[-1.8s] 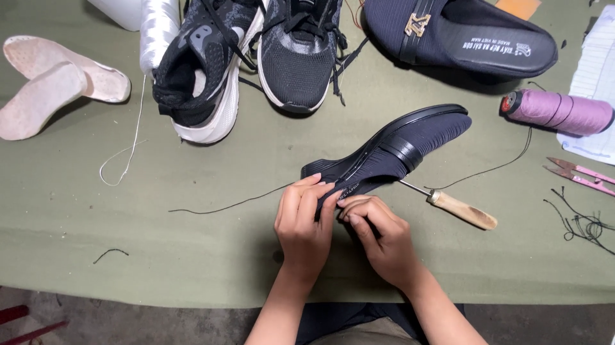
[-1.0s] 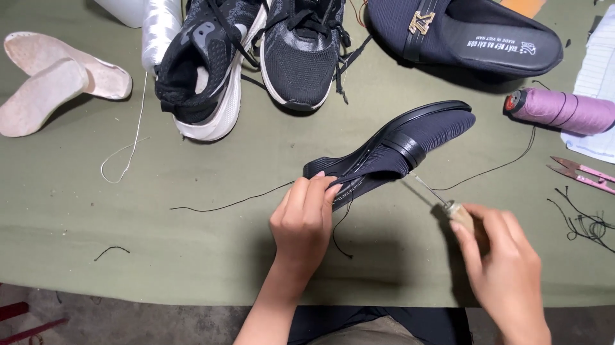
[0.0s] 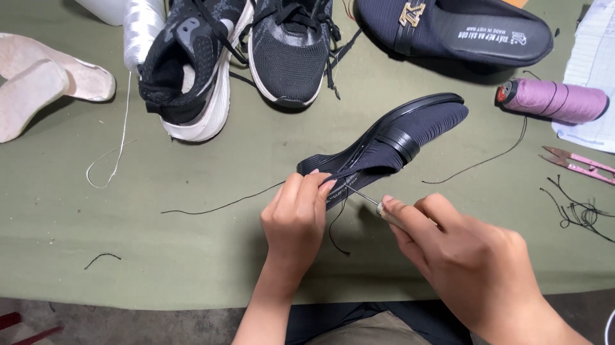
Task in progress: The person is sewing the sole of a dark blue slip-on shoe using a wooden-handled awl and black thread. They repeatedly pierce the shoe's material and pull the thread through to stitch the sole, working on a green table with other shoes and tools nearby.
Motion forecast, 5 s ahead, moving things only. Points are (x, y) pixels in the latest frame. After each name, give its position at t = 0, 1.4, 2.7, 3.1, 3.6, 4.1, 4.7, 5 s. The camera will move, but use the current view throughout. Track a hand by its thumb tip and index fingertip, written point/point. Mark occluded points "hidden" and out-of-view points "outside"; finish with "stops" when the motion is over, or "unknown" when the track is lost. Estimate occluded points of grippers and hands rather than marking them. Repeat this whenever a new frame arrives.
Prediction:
dark blue slip-on shoe: (382, 149) (380, 131) stops
wooden-handled awl: (393, 215) (389, 196) (383, 189) (383, 190) (382, 188) (382, 190) stops
left hand: (327, 179)/(323, 179) (318, 163)/(318, 161) (317, 170)/(317, 170) (317, 170)/(317, 171) (320, 172)/(318, 174) (320, 172)/(319, 173) (322, 171)/(321, 171) (326, 175)/(321, 173)
right hand: (401, 219)/(398, 205) (397, 253)/(387, 193) (446, 197)/(393, 192) (408, 196)/(403, 207) (395, 193)/(404, 206) (387, 200)/(388, 194) (384, 202)/(391, 200) (382, 208)/(384, 189)

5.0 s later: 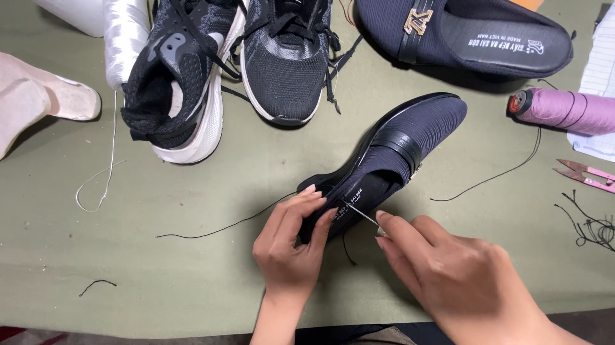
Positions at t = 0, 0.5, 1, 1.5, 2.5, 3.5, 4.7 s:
dark blue slip-on shoe: (382, 161) (382, 166) (380, 171) (377, 164) (378, 158) (400, 163) (397, 158)
wooden-handled awl: (388, 233) (385, 246) (383, 246) (381, 244) (374, 230) (394, 224) (400, 226)
left hand: (327, 204)/(322, 202) (327, 217)/(328, 218) (335, 232)/(333, 218) (324, 224)/(324, 210) (324, 214)/(325, 214) (336, 207)/(335, 195) (357, 215)/(344, 205)
right hand: (388, 239)/(389, 219) (385, 259)/(380, 233) (382, 258)/(382, 236) (380, 257)/(379, 238) (389, 242)/(372, 223) (432, 244)/(383, 208) (407, 247)/(386, 217)

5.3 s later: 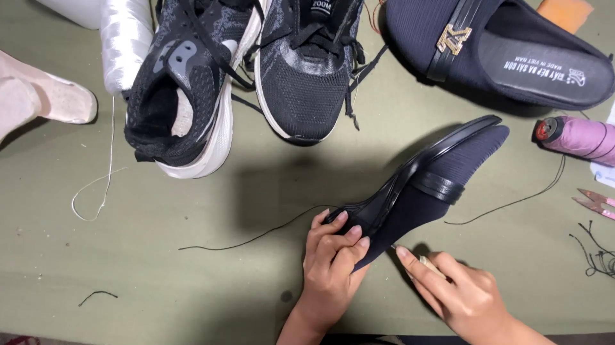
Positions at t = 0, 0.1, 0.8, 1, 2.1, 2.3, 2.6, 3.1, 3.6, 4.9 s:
dark blue slip-on shoe: (415, 191) (415, 192) (410, 190) (413, 190) (401, 178) (391, 165) (390, 165) (393, 167) (388, 161) (405, 178)
wooden-handled awl: (423, 263) (423, 264) (416, 268) (414, 271) (419, 257) (404, 256) (408, 243) (415, 247) (419, 240) (419, 244)
left hand: (368, 242)/(365, 247) (367, 241)/(363, 247) (356, 238)/(357, 246) (357, 239)/(359, 246) (358, 239)/(351, 234) (350, 233)/(341, 227) (350, 230)/(341, 224) (356, 233)/(343, 228) (355, 230)/(341, 229) (360, 232)/(361, 239)
right hand: (416, 266)/(406, 251) (421, 268)/(404, 250) (425, 278)/(397, 253) (427, 274)/(398, 254) (423, 274)/(396, 240) (420, 254)/(386, 227) (401, 264)/(383, 236) (411, 251)/(393, 243) (407, 251)/(386, 232) (406, 252)/(400, 234)

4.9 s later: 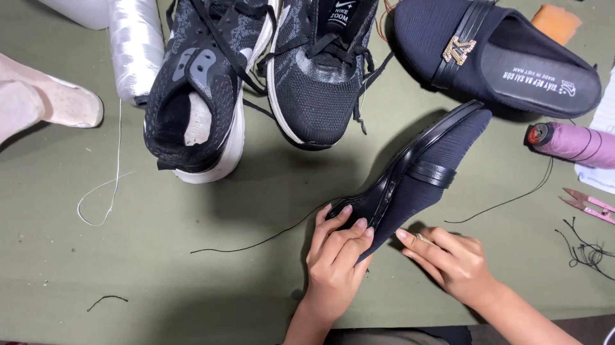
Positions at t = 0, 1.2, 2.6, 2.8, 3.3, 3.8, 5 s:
dark blue slip-on shoe: (410, 180) (470, 216) (470, 220) (468, 223) (466, 219) (462, 211) (467, 220)
wooden-handled awl: (421, 241) (451, 262) (440, 277) (434, 280) (433, 280) (438, 277) (440, 283)
black stitching thread: (264, 241) (264, 241) (264, 241) (264, 241) (264, 241) (264, 241) (300, 225)
left hand: (369, 232)/(369, 238) (406, 236)/(401, 234) (409, 254)/(403, 249) (411, 257)/(403, 250) (408, 255)/(399, 250) (405, 250)/(399, 245) (391, 248)/(392, 254)
right hand: (408, 247)/(403, 232) (439, 272)/(422, 249) (442, 290)/(425, 261) (432, 281)/(419, 261) (438, 304)/(417, 259) (441, 282)/(423, 258) (430, 284)/(447, 276)

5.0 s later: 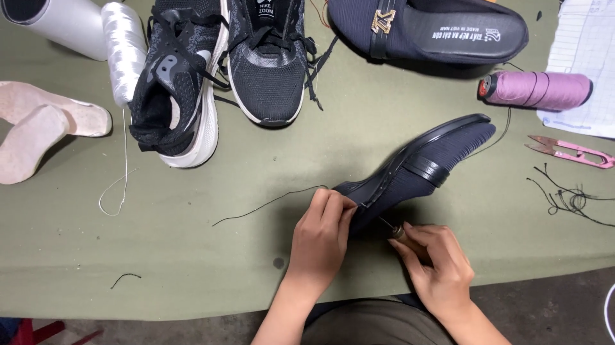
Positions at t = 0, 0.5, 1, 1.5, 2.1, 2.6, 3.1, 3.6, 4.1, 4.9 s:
dark blue slip-on shoe: (411, 171) (407, 167) (370, 148) (370, 149) (379, 164) (379, 162) (384, 164) (389, 165) (390, 164) (394, 171)
wooden-handled awl: (404, 237) (391, 240) (360, 217) (360, 216) (359, 225) (360, 223) (359, 227) (364, 230) (369, 231) (372, 240)
black stitching thread: (275, 199) (272, 200) (258, 207) stops
left hand: (348, 205)/(349, 210) (345, 206)/(347, 211) (314, 191)/(316, 195) (319, 191)/(320, 191) (326, 198)/(325, 192) (323, 196)/(327, 197) (324, 194)/(328, 196) (331, 198)/(334, 194) (332, 198)/(331, 193) (342, 200)/(329, 190)
right hand: (395, 240)/(408, 229) (397, 232)/(380, 239) (367, 212)/(354, 204) (363, 215)/(355, 206) (356, 222)/(358, 222) (356, 227)/(352, 205) (355, 230)/(348, 212) (362, 237)/(358, 213) (364, 238)/(357, 216) (363, 231)/(355, 211)

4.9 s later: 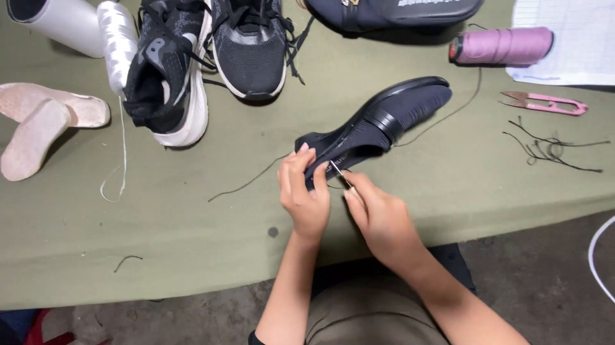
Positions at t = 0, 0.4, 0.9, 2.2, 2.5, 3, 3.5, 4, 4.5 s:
dark blue slip-on shoe: (372, 127) (374, 128) (373, 133) (373, 130) (355, 125) (334, 120) (332, 106) (335, 112) (338, 117)
wooden-handled awl: (357, 193) (365, 189) (367, 190) (390, 192) (413, 166) (435, 153) (433, 140) (451, 143) (364, 132)
black stitching thread: (254, 179) (254, 179) (254, 179) (254, 179) (254, 179) (254, 179) (311, 145) (308, 138) (313, 148)
left hand: (326, 159)/(313, 151) (328, 159)/(315, 151) (328, 160)/(315, 149) (326, 159)/(312, 148) (308, 146)/(297, 137) (278, 166)/(275, 156) (286, 143)/(282, 141) (288, 127)/(292, 125) (290, 138)/(293, 138)
right hand: (350, 191)/(341, 173) (363, 194)/(350, 176) (371, 191)/(354, 174) (385, 190)/(375, 176) (406, 172)/(400, 154) (420, 156)/(417, 140) (312, 150)/(317, 135) (450, 151)/(447, 148) (360, 149)/(360, 144)

